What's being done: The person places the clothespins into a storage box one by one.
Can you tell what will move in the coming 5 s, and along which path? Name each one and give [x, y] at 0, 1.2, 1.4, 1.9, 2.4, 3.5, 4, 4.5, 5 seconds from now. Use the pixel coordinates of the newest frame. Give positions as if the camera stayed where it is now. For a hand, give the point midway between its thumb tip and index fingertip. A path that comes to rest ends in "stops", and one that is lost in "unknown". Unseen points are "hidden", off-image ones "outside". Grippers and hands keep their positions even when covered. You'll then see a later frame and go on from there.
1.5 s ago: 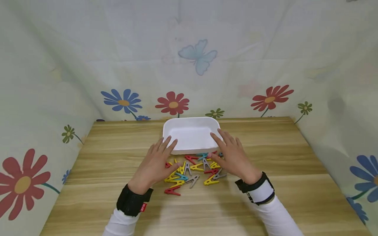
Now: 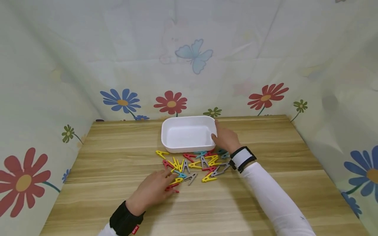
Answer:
red clothespin: [173, 189] [174, 193] [175, 192] [175, 152] [184, 133] [187, 127] [190, 138] stops
left hand: [180, 182] [178, 192] [178, 190] [180, 155] [187, 133] [191, 124] [192, 127] unknown

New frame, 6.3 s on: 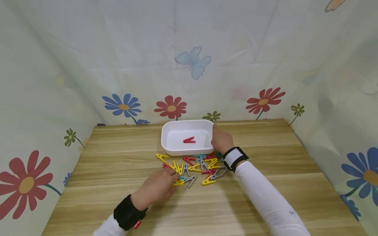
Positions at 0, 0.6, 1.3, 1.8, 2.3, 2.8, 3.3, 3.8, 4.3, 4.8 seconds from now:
yellow clothespin: [178, 183] [177, 144] [177, 126] [179, 127] [177, 134] stops
left hand: [181, 182] [180, 146] [182, 127] [183, 128] [184, 126] [182, 129] [180, 140] [183, 164] [178, 174] [175, 177]

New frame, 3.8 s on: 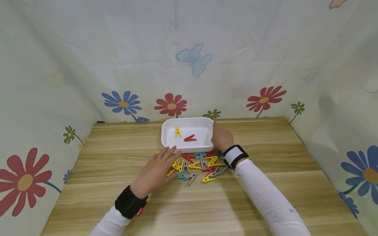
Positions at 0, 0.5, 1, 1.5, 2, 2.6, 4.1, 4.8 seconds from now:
yellow clothespin: [171, 173] [172, 176] [172, 178] [172, 178] [173, 167] [178, 136] hidden [185, 134]
left hand: [183, 163] [178, 172] [176, 175] [175, 173] [176, 165] [181, 137] unknown

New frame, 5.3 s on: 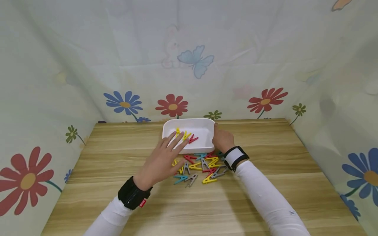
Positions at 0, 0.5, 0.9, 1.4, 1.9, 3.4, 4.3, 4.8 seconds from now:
red clothespin: [172, 172] [172, 172] [173, 174] [173, 177] [172, 164] [178, 129] [178, 141] [178, 141]
left hand: [189, 150] [180, 167] [176, 172] [176, 173] [176, 165] [182, 130] [185, 134] [185, 156]

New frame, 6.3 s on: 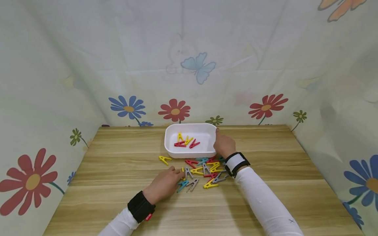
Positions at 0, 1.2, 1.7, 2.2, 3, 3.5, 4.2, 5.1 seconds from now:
blue clothespin: [183, 186] [180, 147] [183, 131] [188, 148] stops
yellow clothespin: [165, 160] [165, 160] [165, 160] [165, 160] [165, 160] [165, 160] [168, 169] [174, 142]
left hand: [185, 178] [181, 146] [183, 131] [191, 131] unknown

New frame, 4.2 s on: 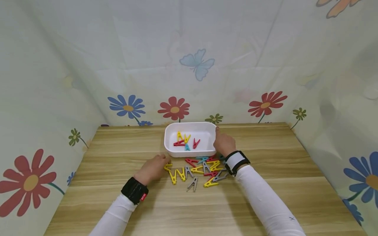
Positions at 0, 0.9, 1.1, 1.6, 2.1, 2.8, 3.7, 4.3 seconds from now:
yellow clothespin: [168, 167] [174, 140] [176, 136] [186, 124] [191, 125] [193, 139] stops
left hand: [171, 166] [177, 141] [180, 136] [190, 125] [194, 126] [199, 125] [194, 153] [183, 176]

